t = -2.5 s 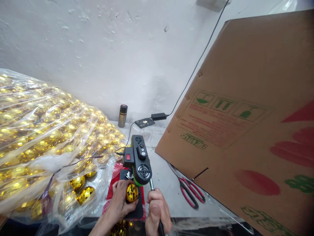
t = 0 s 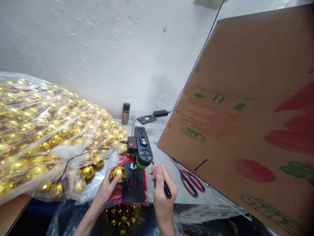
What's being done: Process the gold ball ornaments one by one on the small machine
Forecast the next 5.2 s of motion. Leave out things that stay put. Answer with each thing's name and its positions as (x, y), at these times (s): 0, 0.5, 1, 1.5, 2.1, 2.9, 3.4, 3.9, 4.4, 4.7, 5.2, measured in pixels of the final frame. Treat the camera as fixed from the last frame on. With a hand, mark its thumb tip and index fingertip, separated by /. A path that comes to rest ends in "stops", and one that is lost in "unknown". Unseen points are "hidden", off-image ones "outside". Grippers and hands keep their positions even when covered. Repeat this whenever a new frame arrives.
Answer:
gold ball ornament: (119, 174) (133, 181) (135, 181) (135, 182) (135, 181) (130, 208) hidden hidden hidden hidden hidden
gold ball ornament: (98, 162) (98, 162) (98, 162) (98, 162) (98, 162) (98, 162) (108, 158) (120, 167) (134, 179) stops
black-handled machine lever: (162, 183) (162, 186) (158, 200) (159, 203) (158, 199) (161, 188) (161, 187) (160, 181) (159, 186) (160, 193) (159, 207)
left hand: (119, 171)/(118, 168) (133, 186)/(132, 172) (136, 187)/(135, 176) (137, 187)/(135, 177) (136, 186)/(135, 175) (117, 187)/(116, 170) (109, 160)/(106, 151) unknown
right hand: (157, 167)/(150, 181) (157, 169)/(149, 182) (155, 180)/(147, 190) (154, 186)/(146, 193) (153, 185)/(145, 192) (154, 173)/(148, 182) (156, 172)/(149, 183) (157, 165)/(151, 180) (156, 167)/(151, 182) (157, 172)/(150, 183) (154, 186)/(145, 191)

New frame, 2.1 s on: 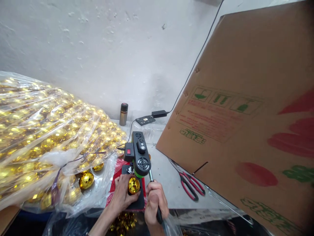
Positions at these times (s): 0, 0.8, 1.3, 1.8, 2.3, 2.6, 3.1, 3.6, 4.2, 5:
gold ball ornament: (133, 186) (127, 218) hidden hidden hidden hidden hidden hidden hidden hidden
gold ball ornament: (98, 165) (98, 165) (104, 162) (116, 172) (131, 184) (133, 185) (133, 186) (133, 186) (133, 186) (132, 195)
black-handled machine lever: (156, 203) (159, 197) (161, 196) (163, 190) (163, 194) (163, 198) (158, 206) (157, 207) (157, 205) (164, 193)
left hand: (134, 190)/(133, 179) (114, 192)/(113, 174) (105, 164)/(103, 154) unknown
right hand: (152, 192)/(143, 200) (153, 180)/(146, 191) (155, 179)/(147, 191) (155, 172)/(149, 189) (155, 175)/(149, 191) (156, 180)/(148, 192) (153, 193)/(143, 199) (153, 192)/(144, 201) (153, 191)/(143, 200) (156, 176)/(148, 190)

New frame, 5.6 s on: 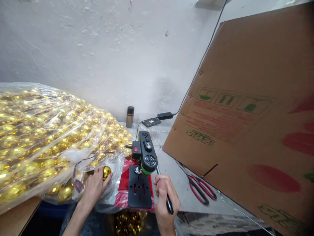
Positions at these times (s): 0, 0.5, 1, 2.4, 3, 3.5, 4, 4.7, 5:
gold ball ornament: (105, 172) (131, 179) (140, 185) (141, 185) (141, 184) (138, 204) hidden hidden hidden
gold ball ornament: hidden (94, 173) (94, 173) (94, 173) (94, 173) (94, 173) (110, 176) (133, 180) (138, 182)
black-handled machine lever: (166, 196) (169, 188) (170, 193) (164, 202) (160, 200) (168, 193) (166, 195) (170, 187) (169, 190)
left hand: (107, 173)/(104, 167) (130, 178)/(128, 171) (139, 190)/(137, 177) (141, 192)/(140, 181) (141, 189)/(139, 177) (134, 202)/(132, 184) unknown
right hand: (160, 180)/(152, 190) (162, 169)/(156, 184) (162, 174)/(156, 188) (161, 190)/(151, 199) (157, 192)/(149, 199) (162, 175)/(154, 186) (160, 179)/(152, 189) (162, 169)/(156, 184) (162, 172)/(155, 186)

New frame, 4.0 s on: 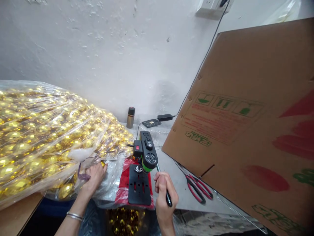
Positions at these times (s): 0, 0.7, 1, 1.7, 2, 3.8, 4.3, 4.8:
gold ball ornament: (111, 173) (133, 178) (138, 180) (141, 182) (141, 183) (137, 211) hidden hidden
black-handled machine lever: (165, 191) (169, 183) (169, 185) (165, 197) (164, 199) (165, 192) (165, 193) (169, 185)
right hand: (160, 176)/(152, 185) (163, 166)/(156, 180) (163, 169)/(155, 182) (161, 184)/(152, 192) (160, 186)/(151, 195) (162, 177)/(153, 184) (161, 178)/(153, 188) (163, 167)/(155, 181)

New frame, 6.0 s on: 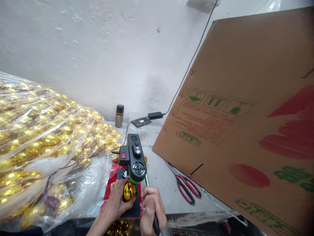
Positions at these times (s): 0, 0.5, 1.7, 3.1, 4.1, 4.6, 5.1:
black-handled machine lever: (153, 212) (153, 211) (157, 208) (161, 198) (156, 209) (153, 211) (153, 210)
right hand: (150, 194)/(140, 206) (149, 197)/(140, 208) (148, 190)/(140, 201) (152, 177)/(144, 194) (150, 189)/(141, 202) (149, 197)/(139, 206) (149, 196)/(140, 207)

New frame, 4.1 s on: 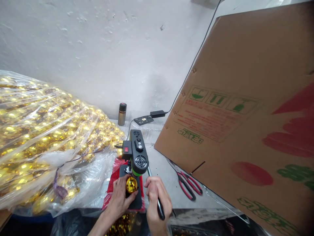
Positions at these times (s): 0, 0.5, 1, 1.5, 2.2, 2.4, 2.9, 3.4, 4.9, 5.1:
gold ball ornament: (131, 185) (132, 185) (132, 185) (132, 185) (124, 200) (114, 208) hidden hidden hidden hidden
black-handled machine lever: (157, 200) (154, 202) (153, 202) (153, 202) (160, 193) (157, 197) (156, 199) (160, 192) (160, 195) (157, 198)
left hand: (131, 189)/(129, 177) (131, 190)/(130, 177) (132, 190)/(130, 177) (132, 189)/(130, 176) (123, 205)/(119, 188) (115, 194)/(113, 180) unknown
right hand: (151, 182)/(143, 193) (150, 190)/(140, 198) (150, 189)/(142, 199) (150, 190)/(141, 199) (153, 176)/(145, 188) (152, 181)/(143, 191) (150, 183)/(141, 192) (153, 173)/(145, 187) (152, 177)/(144, 189) (152, 181)/(142, 191)

